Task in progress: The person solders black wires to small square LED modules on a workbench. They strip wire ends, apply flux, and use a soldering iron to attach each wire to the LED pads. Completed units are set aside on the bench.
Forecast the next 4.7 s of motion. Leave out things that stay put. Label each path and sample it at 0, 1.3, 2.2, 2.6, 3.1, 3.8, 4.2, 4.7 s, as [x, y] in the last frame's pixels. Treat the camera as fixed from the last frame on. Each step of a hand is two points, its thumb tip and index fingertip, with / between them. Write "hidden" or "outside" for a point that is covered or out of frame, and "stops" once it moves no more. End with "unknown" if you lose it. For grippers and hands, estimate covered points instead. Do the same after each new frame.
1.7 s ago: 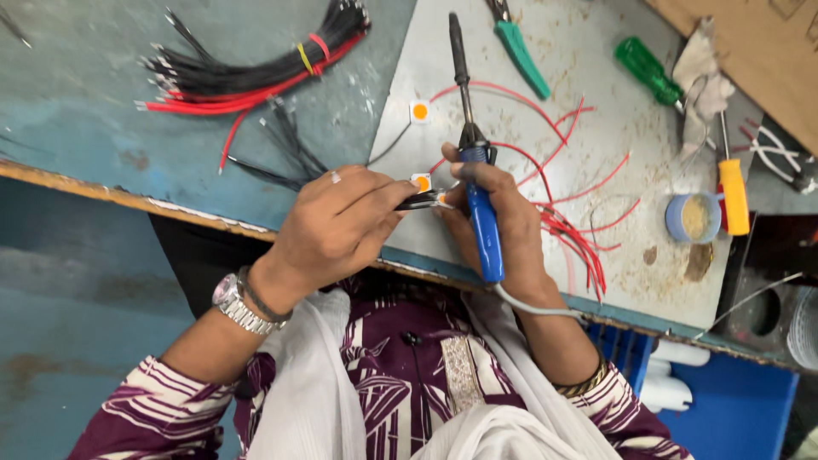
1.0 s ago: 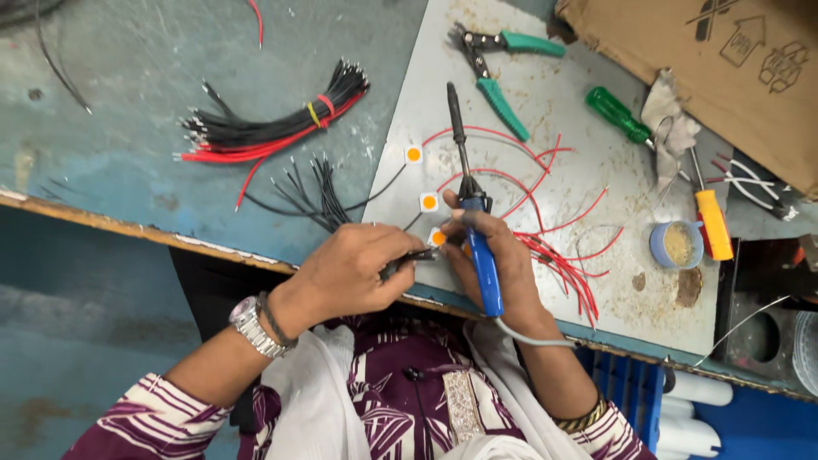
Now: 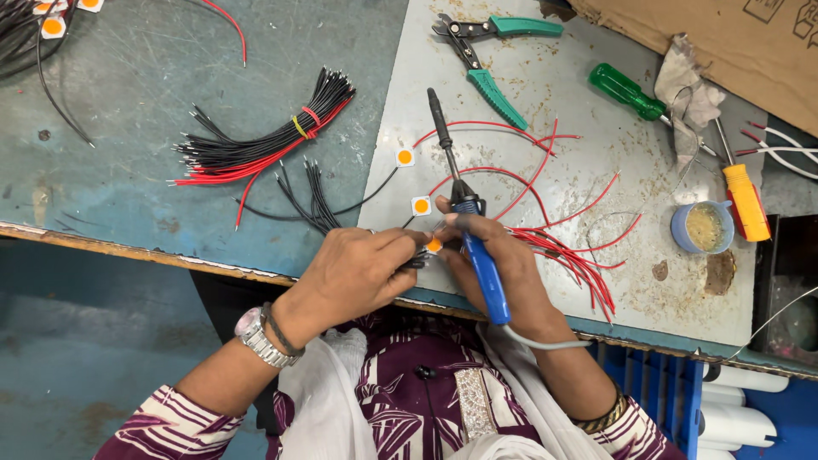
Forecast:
blue soldering iron: [476, 248] [571, 290] [622, 280] [644, 251] [618, 261] [479, 237] [475, 233] [478, 252]
small bunch of black wires: [409, 262] [408, 260] [413, 262] [367, 230] [386, 226] [387, 261] [389, 271] [402, 276]
square LED module with red wire: [433, 244] [437, 244] [438, 247] [416, 213] [419, 205] [422, 214] stops
square LED module with red wire: hidden [451, 230] [451, 230] [451, 230] [451, 230] [447, 232] [434, 243] [442, 244]
left hand: [414, 273]/[410, 253] [413, 266]/[419, 247] [412, 272]/[421, 250] [396, 233]/[383, 224] [400, 233]/[393, 222] [407, 263]/[402, 251] [402, 277]/[396, 265] [414, 281]/[415, 263]
right hand: [448, 252]/[456, 217] [532, 279]/[533, 272] [591, 264]/[586, 255] [626, 258]/[626, 210] [582, 254]/[595, 227] [451, 257]/[465, 219] [435, 251]/[455, 216] [444, 262]/[458, 235]

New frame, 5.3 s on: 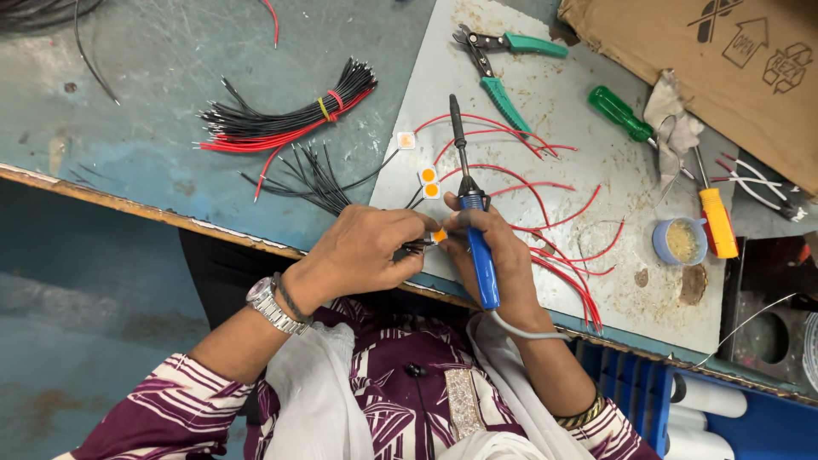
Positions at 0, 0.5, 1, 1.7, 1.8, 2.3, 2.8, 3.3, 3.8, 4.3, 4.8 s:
blue soldering iron: [477, 236] [479, 244] [650, 276] [576, 285] [576, 284] [592, 285] [571, 284] [577, 280] [608, 277] [584, 228] [535, 207]
small bunch of black wires: [409, 248] [412, 253] [421, 253] [418, 259] [418, 259] [421, 257] [420, 257] [421, 255] [424, 254] [418, 255] [401, 198]
square LED module with red wire: [440, 235] [439, 240] [443, 239] [443, 240] [443, 240] [443, 241] [443, 241] [443, 241] [443, 241] [439, 240] [433, 176]
left hand: [419, 255]/[425, 235] [419, 258]/[427, 236] [426, 260]/[430, 237] [426, 260]/[428, 240] [426, 261]/[428, 242] [426, 261]/[428, 243] [425, 261]/[427, 243] [426, 261]/[429, 241] [426, 262]/[429, 240] [420, 259]/[419, 241] [411, 208]/[408, 194]
right hand: [443, 240]/[459, 214] [456, 245]/[463, 224] [653, 281]/[681, 248] [549, 271]/[544, 259] [547, 273]/[540, 262] [555, 273]/[548, 259] [539, 273]/[535, 260] [549, 269]/[541, 256] [583, 262]/[572, 256] [549, 224]/[557, 201] [502, 224]/[516, 187]

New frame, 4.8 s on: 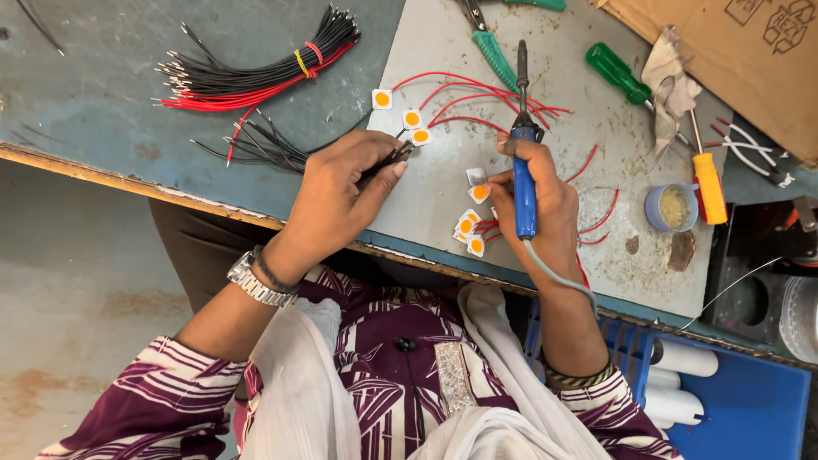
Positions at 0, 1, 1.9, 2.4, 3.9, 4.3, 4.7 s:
blue soldering iron: [524, 169] [478, 188] [502, 192] [469, 200] [575, 241] [577, 251] [565, 249]
small bunch of black wires: [387, 160] [396, 215] [391, 220] [403, 233] [414, 232] stops
square LED module with red wire: [479, 192] [428, 203] [445, 199] [431, 214] [435, 207] stops
left hand: [398, 170]/[394, 156] [404, 226]/[406, 208] [402, 224]/[404, 207] [405, 238]/[415, 211] [410, 229]/[412, 210] [408, 230]/[412, 207] [406, 230]/[415, 203]
right hand: [490, 187]/[506, 148] [446, 208]/[459, 173] [462, 202]/[475, 172] [448, 209]/[449, 180] [551, 224]/[546, 225] [552, 234]/[545, 226] [539, 234]/[535, 229]

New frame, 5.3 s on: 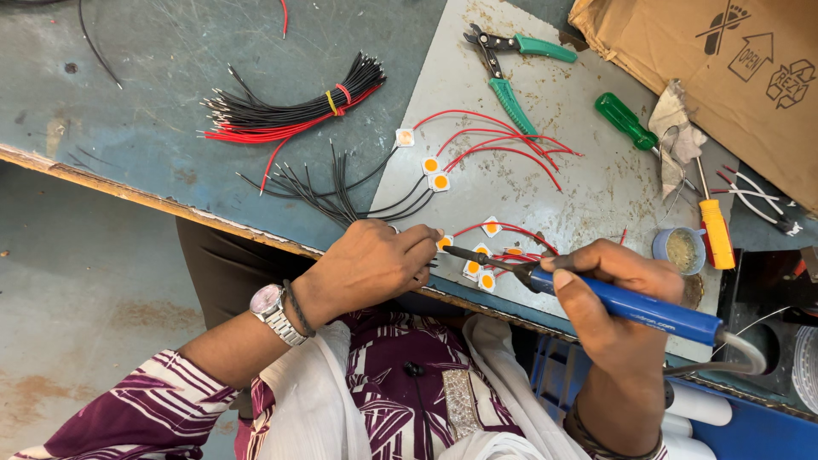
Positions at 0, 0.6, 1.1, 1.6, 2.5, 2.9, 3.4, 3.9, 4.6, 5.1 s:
blue soldering iron: [588, 291] [574, 285] [683, 295] [794, 396] [764, 359] [759, 348] [732, 329] [620, 281] [626, 281] [629, 280]
small bunch of black wires: [427, 263] [427, 265] [425, 266] [398, 259] [401, 259] [404, 259] [440, 253] [453, 248] stops
square LED module with red wire: [444, 241] [444, 243] [446, 246] [443, 236] [450, 230] [453, 228] [470, 225] [479, 223] stops
left hand: [421, 264]/[427, 242] [425, 270]/[426, 247] [422, 275]/[421, 251] [402, 264]/[394, 253] [403, 257]/[393, 252] [408, 259]/[405, 246] [440, 257]/[440, 238] [450, 250]/[455, 230] stops
right hand: [562, 272]/[556, 267] [546, 270]/[545, 267] [681, 289]/[675, 264] [802, 378]/[784, 385] [761, 336]/[757, 342] [754, 328]/[747, 332] [740, 323]/[736, 317] [596, 263]/[592, 256] [608, 260]/[602, 253] [608, 259]/[604, 252]

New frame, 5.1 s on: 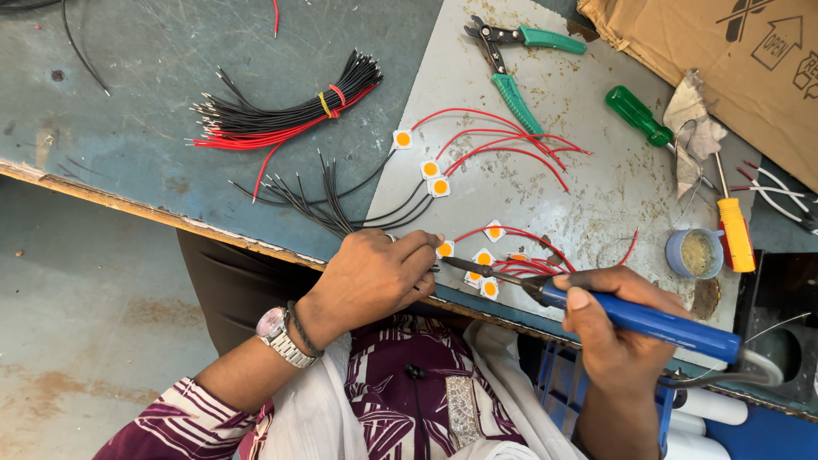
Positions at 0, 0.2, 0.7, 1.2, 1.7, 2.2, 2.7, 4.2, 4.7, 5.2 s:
blue soldering iron: [596, 308] [607, 307] [629, 257] [514, 247] [511, 252] [547, 265] [614, 286] [612, 300] [638, 302] [637, 305]
small bunch of black wires: [428, 270] [430, 268] [413, 262] [409, 218] [416, 254] [419, 255] [436, 255] [434, 259] [429, 264] [441, 261]
square LED module with red wire: [445, 249] [449, 246] [456, 227] [477, 149] stops
square LED module with red wire: [495, 231] [495, 231] [495, 231] [464, 243] stops
left hand: [425, 270]/[425, 255] [427, 269]/[427, 254] [420, 259]/[414, 244] [417, 229]/[422, 211] [429, 259]/[431, 244] [433, 258]/[433, 248] [428, 258]/[451, 239] [431, 256]/[446, 242] [432, 265]/[441, 245] [442, 270]/[442, 253]
right hand: [574, 286]/[573, 277] [585, 284]/[584, 278] [607, 258]/[610, 233] [483, 260]/[503, 231] [481, 264]/[501, 232] [511, 267]/[533, 244] [590, 287]/[608, 254] [576, 278]/[576, 274] [609, 281]/[604, 269] [611, 285]/[607, 276]

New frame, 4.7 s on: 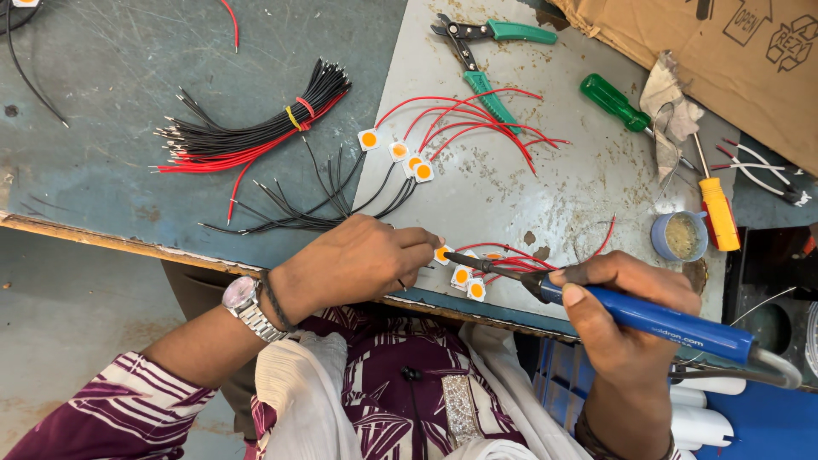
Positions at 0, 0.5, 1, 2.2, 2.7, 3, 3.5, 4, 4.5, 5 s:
blue soldering iron: [601, 303] [600, 305] [593, 310] [606, 316] [597, 316] [639, 314] [643, 283] [503, 279] [488, 276] [476, 257]
small bunch of black wires: [406, 275] [419, 271] [419, 276] [421, 279] [421, 282] [422, 283] [421, 282] [397, 220] [401, 216] [388, 233]
square LED module with red wire: [442, 254] [445, 252] [450, 257] [451, 259] [452, 259] [453, 259] [453, 260] [430, 183] stops
left hand: [410, 276]/[418, 256] [420, 280]/[419, 264] [424, 284]/[426, 265] [428, 282]/[425, 265] [431, 281]/[428, 266] [432, 282]/[427, 267] [429, 282]/[426, 268] [409, 226]/[408, 206] [411, 225]/[412, 209] [405, 240]/[410, 216]
right hand: [572, 285]/[569, 272] [575, 288]/[573, 278] [567, 294]/[565, 283] [577, 297]/[574, 285] [571, 298]/[570, 288] [614, 293]/[608, 287] [621, 293]/[624, 262] [470, 288]/[486, 260] [448, 287]/[473, 261] [437, 267]/[460, 242]

